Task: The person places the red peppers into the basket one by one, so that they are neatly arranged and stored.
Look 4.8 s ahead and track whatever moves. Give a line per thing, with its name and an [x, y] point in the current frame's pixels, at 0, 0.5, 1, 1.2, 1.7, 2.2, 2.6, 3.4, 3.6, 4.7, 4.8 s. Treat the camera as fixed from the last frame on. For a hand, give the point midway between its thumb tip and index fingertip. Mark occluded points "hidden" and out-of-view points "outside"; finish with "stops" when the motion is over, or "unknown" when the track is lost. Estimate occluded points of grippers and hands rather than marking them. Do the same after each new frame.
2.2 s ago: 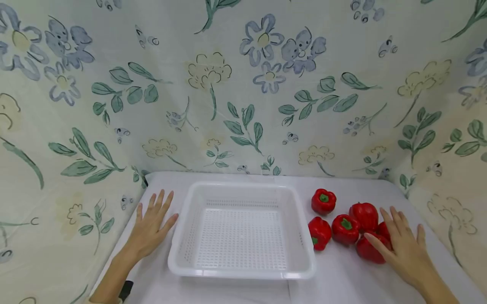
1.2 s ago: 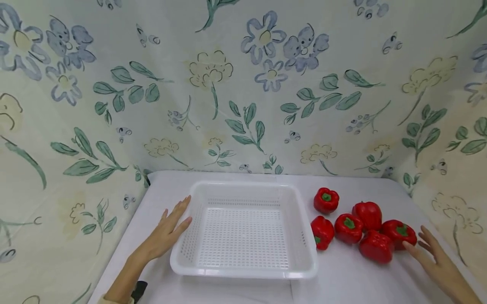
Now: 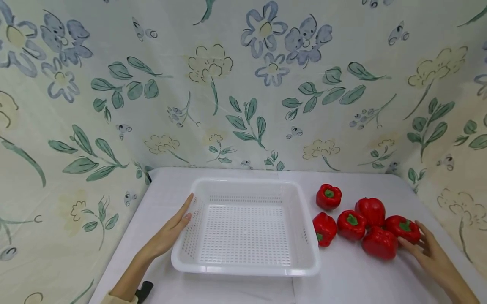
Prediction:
red bell pepper: [402, 230] [402, 230] [403, 226] [404, 215] [375, 185] [298, 171] [254, 181] [214, 202] stops
right hand: [416, 229] [413, 224] [413, 220] [415, 210] [382, 180] [304, 167] [254, 178] [214, 202] [212, 203] [221, 193] [225, 189]

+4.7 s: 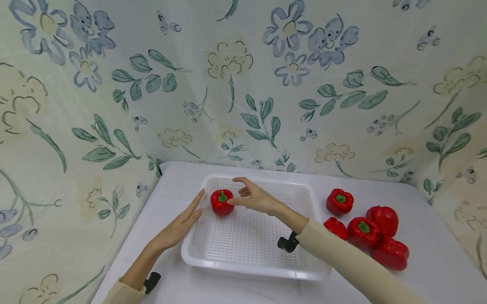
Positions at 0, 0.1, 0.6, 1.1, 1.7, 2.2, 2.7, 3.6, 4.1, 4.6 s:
red bell pepper: [339, 203] [339, 203] [339, 203] [339, 203] [339, 203] [339, 203] [339, 203] [341, 201] [340, 198] [337, 185]
right hand: [233, 192] [238, 187] [265, 169] [332, 155] [357, 172] [351, 186] [346, 195] [342, 195] [343, 191] [342, 179]

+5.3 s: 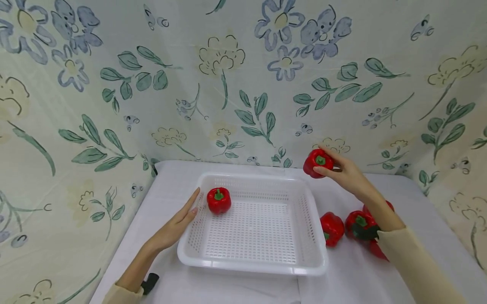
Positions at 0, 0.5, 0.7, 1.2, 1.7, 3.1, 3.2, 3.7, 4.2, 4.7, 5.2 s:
red bell pepper: [318, 164] [294, 164] [284, 166] [261, 182] [247, 195] [243, 203] stops
right hand: [323, 156] [298, 159] [287, 162] [261, 178] [246, 192] [240, 200] [240, 200] [240, 200] [240, 202] [247, 195] [275, 185]

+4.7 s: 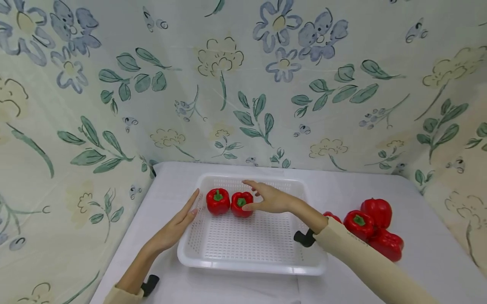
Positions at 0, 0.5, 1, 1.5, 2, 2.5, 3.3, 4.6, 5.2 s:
red bell pepper: [359, 225] [359, 225] [359, 225] [359, 225] [359, 225] [359, 225] [359, 224] [360, 216] [356, 203]
right hand: [246, 196] [274, 185] [327, 183] [363, 206] [367, 217] [362, 220] [359, 222] [359, 211] [359, 199]

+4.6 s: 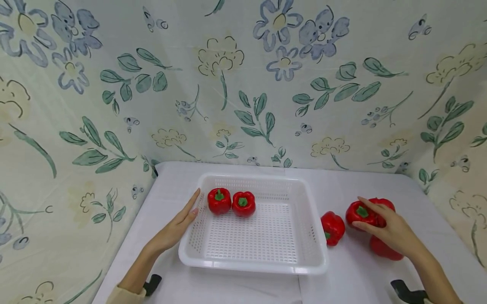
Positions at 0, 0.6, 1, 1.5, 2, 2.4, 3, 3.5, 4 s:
red bell pepper: [362, 216] [358, 202] [346, 192] [307, 187] [283, 194] [281, 195] [271, 195] [267, 196] [267, 200]
right hand: [361, 211] [361, 199] [351, 188] [308, 184] [283, 191] [280, 192] [271, 192] [266, 194] [265, 196]

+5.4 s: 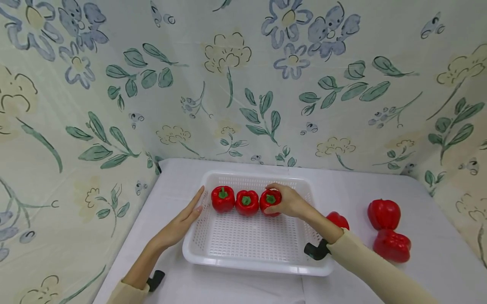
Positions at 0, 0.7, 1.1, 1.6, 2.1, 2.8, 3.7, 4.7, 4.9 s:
red bell pepper: [338, 224] [338, 224] [338, 224] [338, 224] [342, 229] [340, 222] [343, 218] [343, 183] [333, 178]
right hand: [269, 200] [294, 180] [329, 187] [336, 218] [333, 233] [335, 224] [339, 216] [344, 180] [333, 175]

